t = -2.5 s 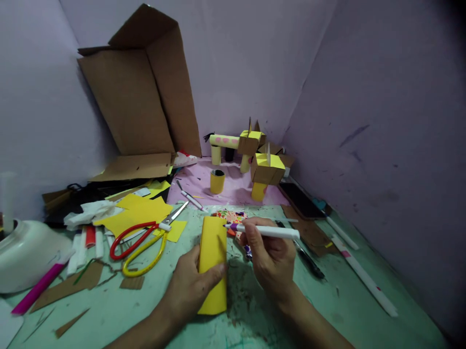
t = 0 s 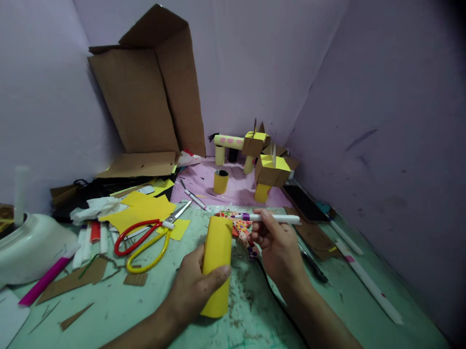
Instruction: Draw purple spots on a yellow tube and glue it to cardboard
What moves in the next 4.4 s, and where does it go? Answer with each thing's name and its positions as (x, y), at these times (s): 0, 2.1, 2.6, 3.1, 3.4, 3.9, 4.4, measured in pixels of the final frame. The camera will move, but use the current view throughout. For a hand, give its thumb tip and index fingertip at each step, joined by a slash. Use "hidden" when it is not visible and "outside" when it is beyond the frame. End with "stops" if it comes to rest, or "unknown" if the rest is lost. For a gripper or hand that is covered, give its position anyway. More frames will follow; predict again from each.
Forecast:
yellow paper tube: (217, 266) (195, 238) stops
white marker with magenta-purple band: (268, 218) hidden (120, 203) (125, 207) (136, 218) (145, 229) (194, 245)
white marker cap: (168, 225) (168, 225) (168, 225) (168, 225) (168, 225) (169, 215) (203, 210)
right hand: (260, 211)/(253, 213) (315, 306)/(294, 293) unknown

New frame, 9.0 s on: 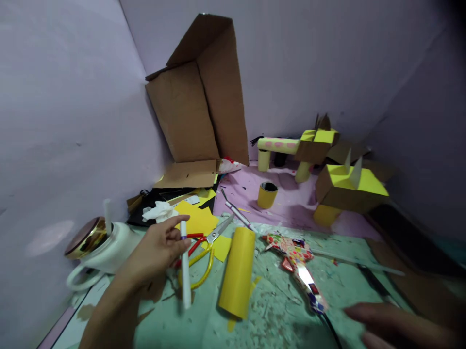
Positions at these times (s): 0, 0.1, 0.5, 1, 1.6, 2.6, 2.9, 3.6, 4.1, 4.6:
yellow paper tube: (237, 271) (237, 271) (237, 271) (237, 271) (242, 271) (263, 321) (263, 316) stops
white marker with violet band: (185, 265) (200, 270) (265, 319) outside (361, 342) (385, 312) (360, 320) (337, 300) (330, 297) (326, 299)
left hand: (193, 240)/(192, 220) (208, 243)/(206, 221) (253, 280)/(253, 296) (204, 231)/(205, 240) (250, 272)/(232, 233) (282, 307)/(268, 284) stops

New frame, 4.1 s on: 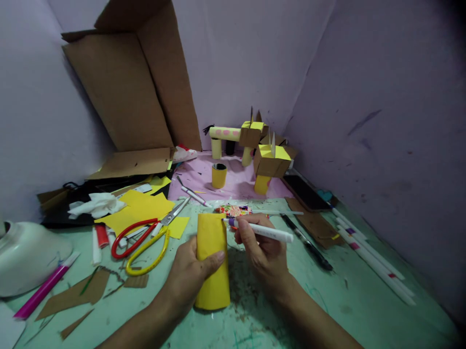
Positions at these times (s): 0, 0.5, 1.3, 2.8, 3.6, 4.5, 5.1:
yellow paper tube: (212, 262) (212, 262) (212, 262) (219, 253) (221, 253) (221, 253) (215, 251)
white marker with violet band: (258, 230) (256, 232) (263, 228) (269, 231) (258, 233) (263, 231) (278, 224)
left hand: (229, 252)/(221, 242) (229, 253)/(222, 243) (229, 253)/(222, 243) (233, 257)/(225, 233) (234, 257)/(227, 231) (235, 258)/(227, 233) (227, 257)/(224, 234)
right hand: (240, 223)/(234, 224) (237, 227)/(230, 225) (245, 218)/(241, 229) (248, 227)/(241, 220) (239, 227)/(233, 219) (245, 225)/(238, 229) (260, 215)/(249, 221)

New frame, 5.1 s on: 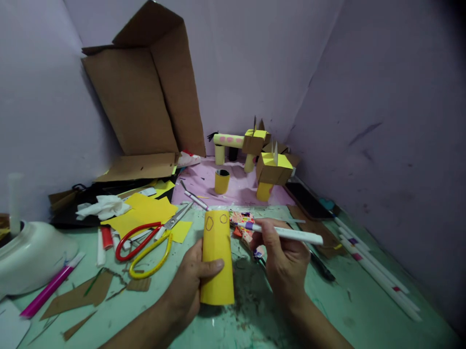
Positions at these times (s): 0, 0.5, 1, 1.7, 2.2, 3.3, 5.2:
yellow paper tube: (217, 257) (220, 258) (218, 256) (222, 261) (213, 245) (219, 247) (223, 248)
white marker with violet band: (280, 232) (264, 239) (260, 242) (270, 236) (255, 242) (259, 244) (268, 239)
left hand: (230, 263)/(226, 239) (233, 262)/(229, 237) (231, 262)/(227, 237) (236, 267)/(231, 236) (223, 238)/(219, 227) (233, 262)/(228, 242) (236, 268)/(230, 240)
right hand: (262, 222)/(252, 227) (247, 234)/(240, 234) (243, 238)/(237, 243) (253, 229)/(246, 237) (230, 241)/(243, 225) (242, 243)/(234, 237) (253, 232)/(246, 228)

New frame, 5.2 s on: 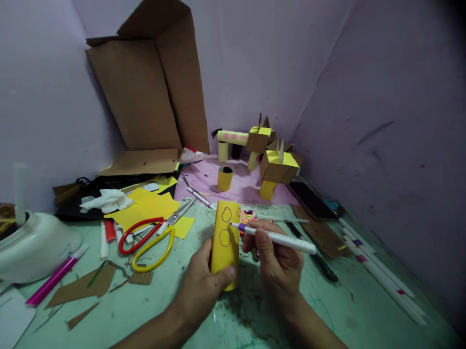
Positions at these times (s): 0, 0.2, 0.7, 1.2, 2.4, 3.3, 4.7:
yellow paper tube: (226, 244) (219, 237) (216, 228) (218, 228) (226, 239) (220, 237) (221, 233)
white marker with violet band: (273, 237) (274, 230) (275, 228) (274, 242) (253, 234) (272, 247) (263, 248)
left hand: (239, 265)/(233, 237) (231, 251)/(229, 232) (227, 252)/(225, 237) (231, 250)/(225, 232) (239, 269)/(240, 236) (237, 262)/(230, 247) (241, 263)/(231, 244)
right hand: (258, 229)/(250, 225) (254, 224)/(256, 213) (256, 223)/(253, 214) (254, 240)/(250, 234) (229, 255)/(240, 230) (252, 241)/(245, 242) (244, 242)/(239, 251)

